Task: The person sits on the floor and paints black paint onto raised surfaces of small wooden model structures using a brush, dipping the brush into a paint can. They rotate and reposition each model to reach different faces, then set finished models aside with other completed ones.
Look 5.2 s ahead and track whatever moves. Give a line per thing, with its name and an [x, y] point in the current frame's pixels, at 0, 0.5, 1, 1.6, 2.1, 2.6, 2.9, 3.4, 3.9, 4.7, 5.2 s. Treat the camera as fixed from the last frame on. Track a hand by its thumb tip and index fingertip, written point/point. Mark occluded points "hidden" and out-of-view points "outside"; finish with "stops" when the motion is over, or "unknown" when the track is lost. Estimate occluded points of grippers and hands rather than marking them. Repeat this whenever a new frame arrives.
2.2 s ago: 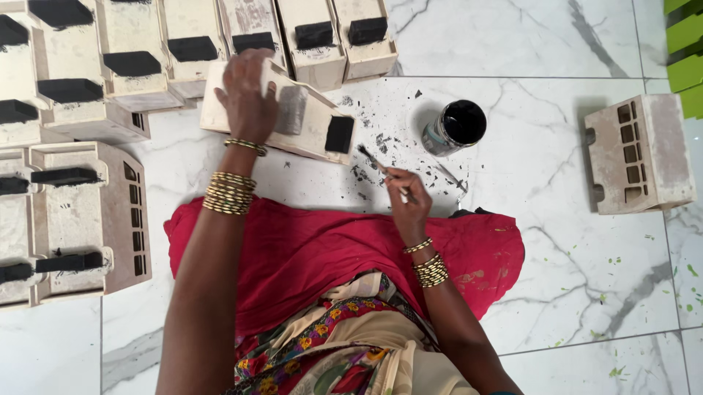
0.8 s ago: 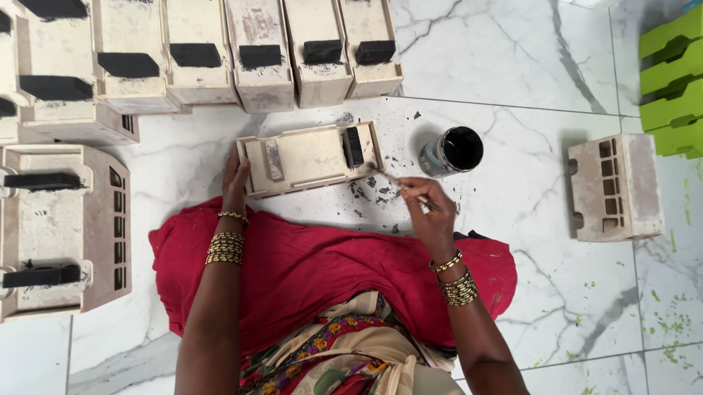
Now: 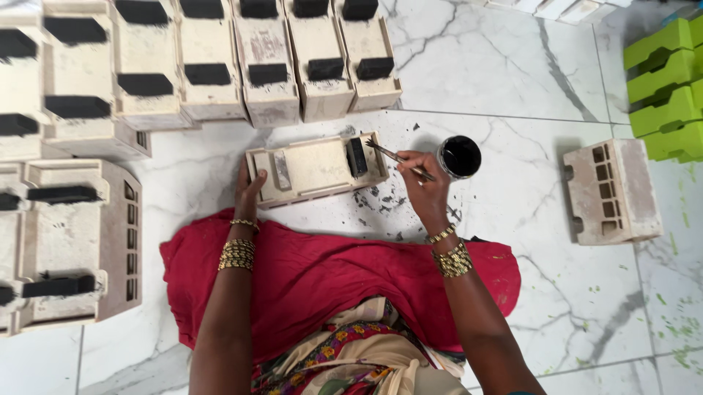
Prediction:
wooden toy bus with black wheels: [316, 169] [310, 172] [301, 172] [287, 174] [289, 176] [329, 171] [346, 171] [358, 173] stops
thin paintbrush: [400, 160] [409, 178] [389, 189] [380, 170] [377, 170] [401, 184] [350, 172] [346, 177] [349, 177] [365, 164] [357, 157]
left hand: [265, 168]/[251, 148] [259, 173]/[245, 153] [249, 163]/[237, 148] [237, 167]/[224, 153] [238, 165]/[227, 151] [278, 156]/[261, 140] [290, 156]/[276, 139] [293, 157]/[291, 144] stops
right hand: [400, 167]/[406, 167] [412, 185]/[416, 185] [387, 190]/[389, 191] [386, 173]/[390, 174] [382, 171]/[387, 171] [409, 186]/[413, 186] [351, 178]/[353, 176] [350, 183]/[351, 182] [350, 182]/[350, 182] [369, 166]/[372, 168] [357, 157]/[360, 159]

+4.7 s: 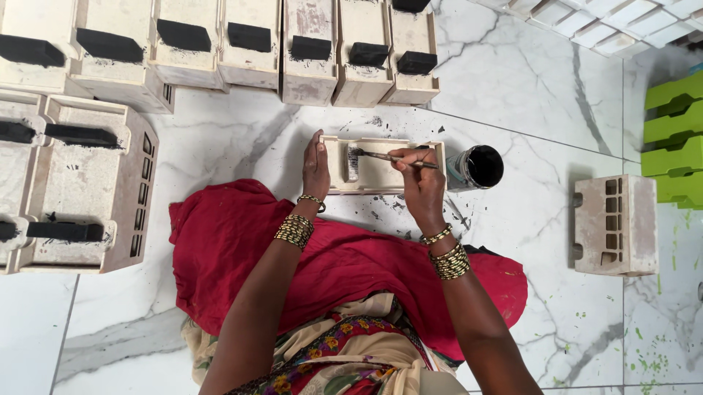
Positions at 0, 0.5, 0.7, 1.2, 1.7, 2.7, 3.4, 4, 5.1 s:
wooden toy bus with black wheels: [383, 166] [383, 166] [384, 165] [384, 165] [383, 165] [384, 165] [383, 165] [382, 166] [359, 172]
thin paintbrush: [395, 159] [388, 150] [390, 154] [393, 155] [401, 165] [388, 179] [400, 161] [389, 154] [493, 171]
left hand: [321, 137]/[320, 123] [322, 137]/[320, 123] [322, 135]/[321, 121] [321, 136]/[321, 123] [321, 136]/[321, 122] [322, 134]/[321, 119] [321, 136]/[320, 121] [321, 135]/[321, 122] [309, 149]/[302, 134]
right hand: [399, 162]/[402, 164] [389, 151]/[391, 153] [389, 153]/[394, 154] [394, 153]/[399, 155] [405, 167]/[413, 167] [388, 180]/[395, 180] [405, 166]/[413, 165] [385, 152]/[390, 153] [499, 172]/[501, 173]

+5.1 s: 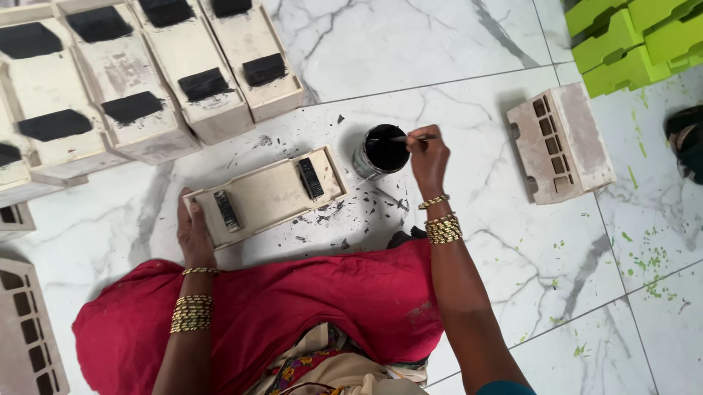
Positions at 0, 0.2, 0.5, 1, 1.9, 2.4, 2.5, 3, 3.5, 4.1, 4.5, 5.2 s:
wooden toy bus with black wheels: [266, 196] [264, 198] [265, 196] [270, 189] [273, 182] stops
thin paintbrush: [404, 138] [398, 139] [391, 141] [434, 138] [256, 172] [251, 173] [248, 179] [255, 173] [250, 184] [257, 185] [256, 192] [266, 199]
left hand: [193, 201]/[186, 185] [191, 205]/[184, 189] [192, 201]/[185, 184] [193, 186]/[188, 169] [192, 179]/[190, 160] stops
right hand: [411, 137]/[413, 137] [399, 139]/[403, 139] [391, 136]/[394, 136] [447, 135]/[453, 131] [257, 174]/[263, 167] [250, 176]/[254, 173] [248, 178]/[251, 173] [257, 172]/[262, 170] [249, 185]/[254, 180] [257, 186]/[262, 183] [256, 192]/[261, 188] [267, 199]/[269, 196]

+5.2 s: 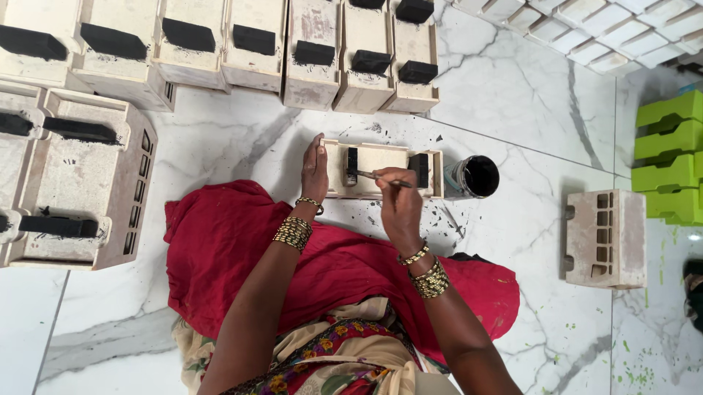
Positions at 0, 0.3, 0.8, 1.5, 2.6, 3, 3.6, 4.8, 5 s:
thin paintbrush: [384, 179] [386, 181] [384, 184] [384, 190] [386, 191] [381, 193] [378, 194] [377, 189] [395, 185]
left hand: [323, 140]/[321, 126] [323, 139]/[321, 126] [322, 140]/[322, 125] [322, 138]/[321, 125] [317, 168]/[312, 152] stops
right hand: [385, 179]/[389, 178] [382, 183]/[388, 181] [386, 185]/[388, 183] [383, 193]/[387, 191] [386, 194]/[390, 193] [379, 195]/[380, 192] [383, 198]/[382, 195] [376, 191]/[378, 187] [402, 185]/[405, 185]

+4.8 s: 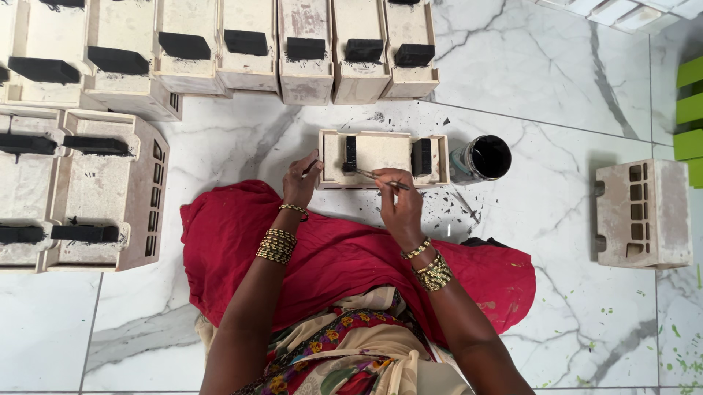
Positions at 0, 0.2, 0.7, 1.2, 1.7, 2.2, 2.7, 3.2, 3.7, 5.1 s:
thin paintbrush: [380, 179] [399, 174] [377, 152] [374, 164] [405, 163] [391, 166] [379, 180] [383, 178] [380, 177] [378, 165]
left hand: [324, 160]/[317, 147] [323, 159]/[317, 147] [311, 138]/[313, 126] [310, 142]/[314, 130] [308, 136]/[311, 129] [299, 144]/[300, 136] stops
right hand: [380, 181]/[381, 177] [405, 173]/[409, 173] [375, 155]/[381, 155] [376, 171]/[379, 170] [413, 163]/[421, 162] [399, 167]/[404, 167] [385, 181]/[390, 181] [388, 180]/[395, 176] [385, 177]/[392, 175] [378, 165]/[384, 167]

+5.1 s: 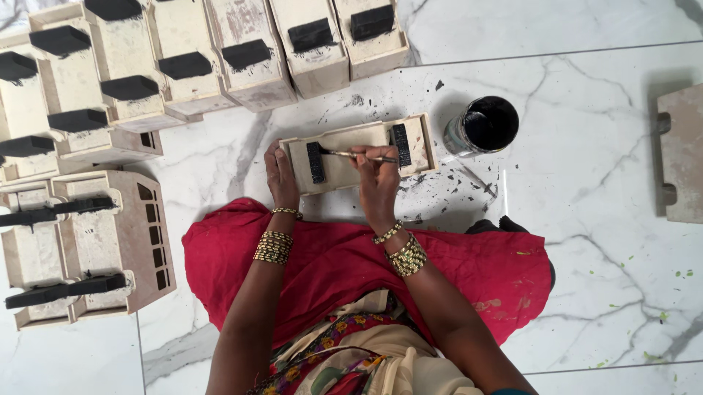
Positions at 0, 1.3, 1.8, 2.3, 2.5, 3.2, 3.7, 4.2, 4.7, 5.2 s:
thin paintbrush: [360, 156] [361, 151] [381, 147] [384, 174] [400, 155] [368, 166] [369, 179] [360, 166] [358, 146] [360, 151]
left hand: [278, 147]/[280, 135] [288, 159]/[291, 147] [298, 152]/[305, 137] [312, 165]/[298, 139] [306, 155]/[289, 133] [290, 137]/[285, 121] [286, 141]/[282, 125] stops
right hand: [361, 156]/[368, 156] [370, 156]/[373, 157] [386, 151]/[392, 152] [388, 177]/[395, 177] [407, 157]/[415, 157] [375, 168]/[381, 165] [373, 181]/[380, 177] [364, 167]/[371, 165] [360, 144]/[368, 144] [366, 149]/[372, 147]

